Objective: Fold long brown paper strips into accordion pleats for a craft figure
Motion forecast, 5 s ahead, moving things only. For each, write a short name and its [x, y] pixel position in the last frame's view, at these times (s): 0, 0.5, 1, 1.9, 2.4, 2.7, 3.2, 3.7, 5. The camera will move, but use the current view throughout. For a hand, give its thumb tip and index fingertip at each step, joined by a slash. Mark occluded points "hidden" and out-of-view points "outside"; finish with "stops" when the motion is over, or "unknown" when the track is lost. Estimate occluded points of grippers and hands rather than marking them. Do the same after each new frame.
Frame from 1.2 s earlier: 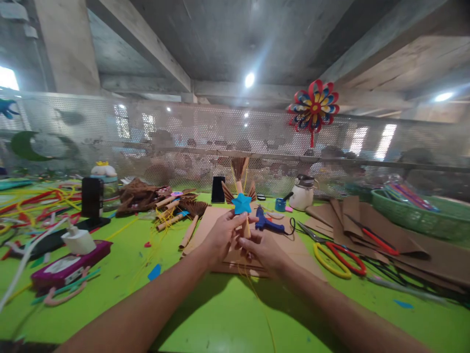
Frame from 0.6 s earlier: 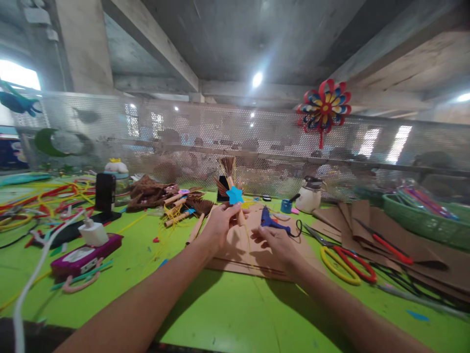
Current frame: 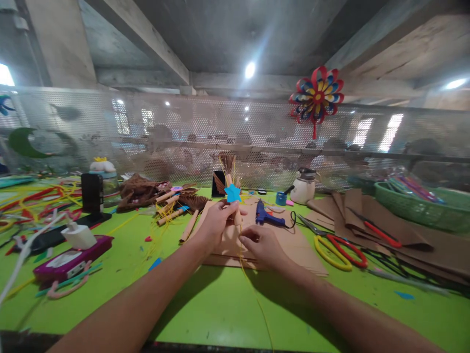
brown pleated paper figure with blue star and yellow string: [233, 193] [225, 190] [228, 191] [246, 197] [237, 193] [231, 192] [231, 193] [234, 195] [234, 196]
left hand: [240, 204]/[241, 208] [231, 199]/[233, 203] [235, 200]/[236, 205] [250, 212]/[254, 212] [241, 204]/[243, 209] [238, 203]/[242, 207] [239, 203]/[241, 205] [243, 205]/[247, 209] [243, 208]/[240, 211]
right hand: [242, 238]/[240, 241] [250, 229]/[252, 233] [249, 229]/[241, 225] [253, 225]/[248, 226] [256, 226]/[250, 228] [256, 224]/[251, 226] [258, 224]/[253, 218] [241, 231]/[245, 241] [235, 241]/[239, 251]

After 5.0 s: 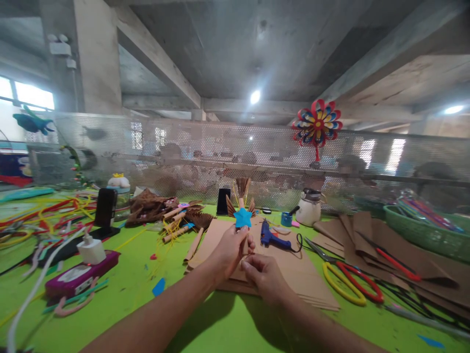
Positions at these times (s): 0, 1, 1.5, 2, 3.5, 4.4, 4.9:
brown pleated paper figure with blue star and yellow string: [242, 216] [242, 219] [243, 221] [243, 222] [255, 223] [272, 238] [270, 238]
left hand: [250, 228]/[248, 231] [251, 232]/[247, 235] [250, 234]/[246, 237] [250, 234]/[248, 238] [256, 238]/[252, 240] [261, 252]/[259, 252] [256, 250]/[254, 252]
right hand: [242, 263]/[246, 275] [243, 269]/[250, 279] [242, 271]/[248, 280] [243, 275]/[250, 283] [277, 228]/[274, 225] [298, 208]/[293, 215] [301, 212]/[296, 216]

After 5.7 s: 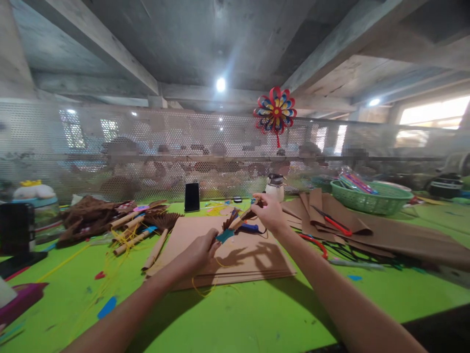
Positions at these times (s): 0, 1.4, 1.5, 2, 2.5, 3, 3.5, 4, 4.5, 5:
brown pleated paper figure with blue star and yellow string: [233, 228] [234, 229] [235, 229] [231, 229] [214, 214] [198, 212] [207, 209] [215, 206] [210, 206] [203, 207]
left hand: [220, 243]/[219, 243] [221, 244]/[220, 246] [222, 244]/[221, 246] [222, 243]/[220, 247] [217, 228]/[221, 232] [206, 221]/[209, 223] [213, 224]/[212, 226] [213, 226]/[221, 230] [213, 226]/[216, 227] [210, 222]/[214, 225]
right hand: [255, 206]/[252, 196] [259, 205]/[257, 199] [259, 205]/[256, 200] [258, 201]/[259, 194] [233, 223]/[234, 235] [213, 251]/[214, 263] [204, 255]/[207, 257] [213, 253]/[215, 260] [213, 255]/[213, 266] [212, 254]/[219, 278]

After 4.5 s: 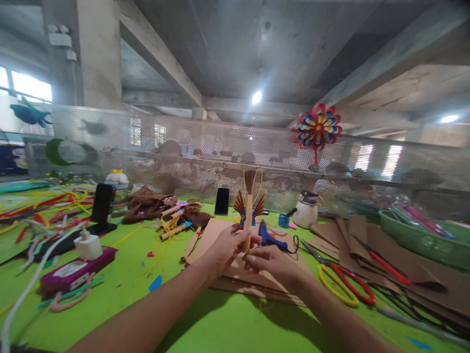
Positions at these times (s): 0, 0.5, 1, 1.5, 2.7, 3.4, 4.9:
brown pleated paper figure with blue star and yellow string: [249, 211] [243, 211] [253, 207] [271, 223] [272, 225] [273, 227] [265, 217]
left hand: [251, 231]/[251, 232] [249, 226]/[250, 230] [252, 230]/[251, 234] [260, 245]/[256, 251] [260, 247]/[257, 252] [259, 250]/[255, 254] [260, 241]/[256, 245]
right hand: [249, 259]/[247, 270] [247, 258]/[251, 283] [263, 237]/[261, 243] [299, 215]/[293, 201] [304, 212]/[300, 216] [300, 216]/[296, 214] [278, 231]/[278, 239]

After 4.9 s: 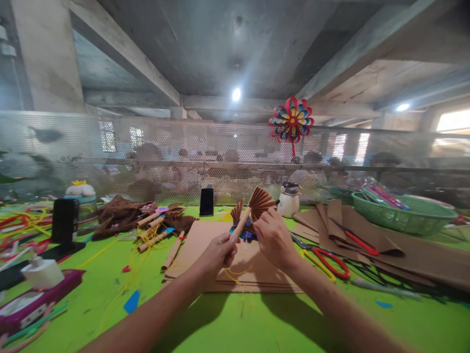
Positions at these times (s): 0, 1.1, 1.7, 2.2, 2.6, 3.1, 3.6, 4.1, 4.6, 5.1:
brown pleated paper figure with blue star and yellow string: [245, 215] [249, 217] [253, 228] [260, 236] [258, 242] [253, 246] [255, 229] [242, 213] stops
left hand: [241, 239]/[238, 244] [241, 240]/[238, 246] [241, 243]/[237, 253] [241, 247]/[237, 255] [243, 255]/[237, 262] [240, 257]/[236, 259] [240, 246]/[237, 255] [235, 234]/[238, 243] [237, 234]/[242, 245] [236, 232]/[242, 242]
right hand: [258, 227]/[259, 234] [257, 230]/[258, 236] [279, 206]/[276, 198] [275, 209]/[274, 210] [263, 233]/[260, 234] [260, 239]/[259, 245] [272, 210]/[269, 204] [250, 232]/[243, 225] [250, 234]/[249, 236] [249, 235]/[249, 232]

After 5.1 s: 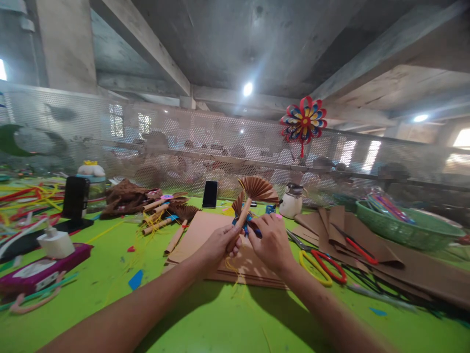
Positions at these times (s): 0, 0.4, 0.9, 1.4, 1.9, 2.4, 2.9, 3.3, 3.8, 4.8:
brown pleated paper figure with blue star and yellow string: [246, 208] [245, 208] [250, 207] [243, 205] [249, 209] [251, 211] [241, 204] [241, 204] [238, 201] [237, 201]
left hand: [240, 225]/[244, 236] [240, 227]/[243, 235] [241, 228]/[240, 239] [236, 223]/[244, 231] [239, 230]/[244, 235] [245, 233]/[242, 240] [236, 220]/[243, 232] [238, 221]/[244, 230] [235, 217]/[243, 225] [233, 217]/[235, 228]
right hand: [251, 230]/[251, 227] [264, 219]/[260, 214] [270, 208]/[264, 206] [255, 218]/[253, 227] [255, 220]/[252, 224] [266, 215]/[266, 214] [247, 229]/[240, 223] [244, 235]/[235, 226] [242, 234]/[240, 216] [264, 217]/[261, 202]

